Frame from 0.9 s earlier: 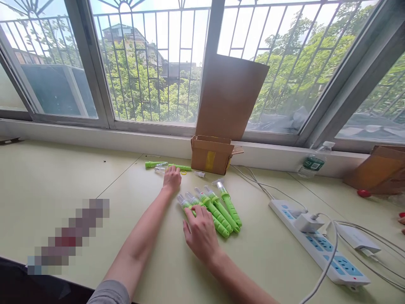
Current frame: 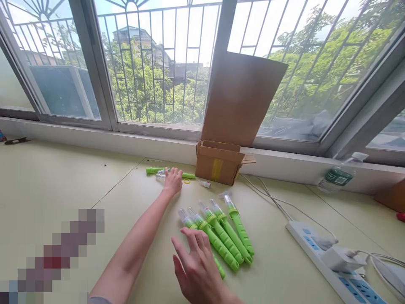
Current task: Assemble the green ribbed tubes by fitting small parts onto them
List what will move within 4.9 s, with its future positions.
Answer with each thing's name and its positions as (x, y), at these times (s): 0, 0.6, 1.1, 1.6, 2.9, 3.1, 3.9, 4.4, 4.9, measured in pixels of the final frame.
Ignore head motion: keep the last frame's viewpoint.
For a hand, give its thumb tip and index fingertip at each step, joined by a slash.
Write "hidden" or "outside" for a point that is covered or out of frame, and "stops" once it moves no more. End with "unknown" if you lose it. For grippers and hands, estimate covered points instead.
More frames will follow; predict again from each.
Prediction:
green ribbed tube: (184, 176) (185, 175) (188, 171) (201, 174) (207, 178) (209, 179) (220, 173) (217, 173) (217, 173)
small yellow ring: (187, 182) (187, 182) (187, 182) hidden (190, 180) (191, 176) (200, 160) stops
left hand: (179, 180)/(182, 174) (178, 178)/(183, 177) (183, 174)/(187, 173) (198, 178)/(199, 175) (190, 181)/(190, 180) (191, 176)/(189, 176) (202, 162)/(197, 162) (203, 164)/(199, 163) (207, 171)/(203, 162)
right hand: (178, 254)/(173, 239) (196, 209)/(192, 198) (198, 189)/(196, 181) (208, 180)/(208, 169) (217, 184)/(216, 185) (219, 185)/(218, 187) (226, 184)/(225, 182) (224, 184)/(221, 181) (224, 183)/(222, 182)

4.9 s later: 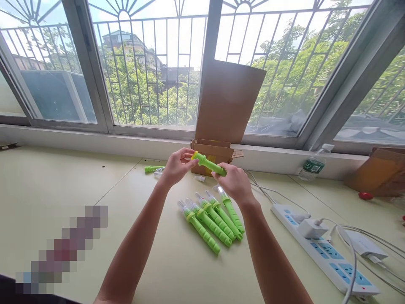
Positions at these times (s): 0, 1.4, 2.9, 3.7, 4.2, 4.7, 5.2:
green ribbed tube: (210, 165) (208, 171) (210, 173) (212, 173) (217, 179) (216, 179) (211, 167)
small yellow ring: (194, 155) (193, 161) (201, 163) (201, 160) (201, 156) stops
left hand: (201, 161)/(198, 155) (201, 168)/(195, 164) (207, 172)/(199, 168) (206, 170)/(198, 165) (206, 167)/(197, 161) (206, 166)/(198, 161) (204, 162)/(197, 158)
right hand: (216, 173)/(215, 173) (209, 179)/(206, 170) (206, 179)/(200, 159) (207, 174)/(204, 156) (209, 169)/(203, 154) (211, 166)/(203, 155) (203, 169)/(202, 165)

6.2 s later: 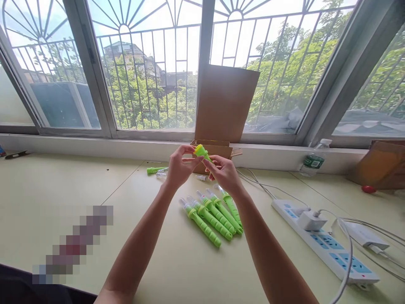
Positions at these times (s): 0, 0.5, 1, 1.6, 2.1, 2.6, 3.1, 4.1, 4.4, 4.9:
green ribbed tube: (207, 159) (208, 166) (209, 169) (206, 164) (205, 171) (204, 173) (204, 202) (206, 211) (209, 218) (205, 209)
small yellow ring: (199, 148) (198, 149) (196, 149) (198, 153) (196, 158) (196, 161) (194, 191) (196, 197) stops
left hand: (204, 159)/(196, 153) (205, 159)/(196, 153) (203, 158)/(193, 152) (207, 161)/(197, 156) (208, 165)/(196, 161) (204, 167)/(195, 164) (198, 201)/(192, 198) (203, 208)/(194, 203) stops
right hand: (203, 162)/(203, 164) (206, 159)/(206, 172) (204, 162)/(201, 167) (198, 168)/(205, 174) (199, 172)/(209, 181) (198, 176)/(204, 183) (202, 210)/(200, 208) (201, 214)/(206, 222) (202, 213)/(206, 221) (200, 212)/(200, 217)

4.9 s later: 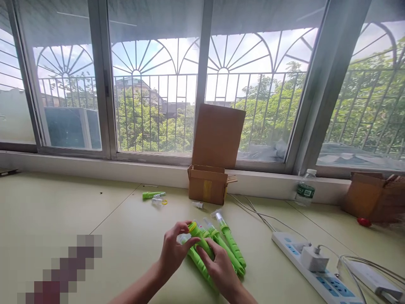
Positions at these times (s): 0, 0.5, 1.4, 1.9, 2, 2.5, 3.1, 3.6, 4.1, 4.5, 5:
left hand: (198, 239)/(189, 235) (199, 240)/(190, 233) (200, 245)/(190, 235) (201, 246)/(192, 238) (201, 246)/(193, 238) (199, 244)/(193, 237) stops
right hand: (197, 246)/(197, 252) (196, 243)/(199, 256) (196, 253)/(198, 256) (197, 252)/(201, 259) (197, 252)/(201, 260) (196, 253)/(200, 259) (197, 251)/(199, 257) (197, 250)/(200, 256) (199, 249)/(200, 257) (199, 250)/(201, 257) (198, 250)/(197, 253)

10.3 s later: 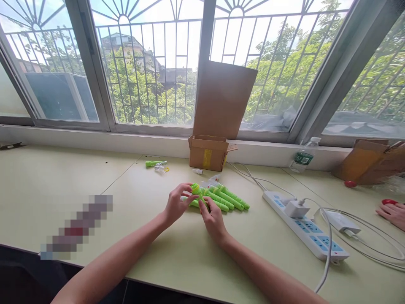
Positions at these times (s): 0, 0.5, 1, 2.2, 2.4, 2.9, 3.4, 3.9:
green ribbed tube: (201, 198) (201, 203) (202, 207) (201, 200) stops

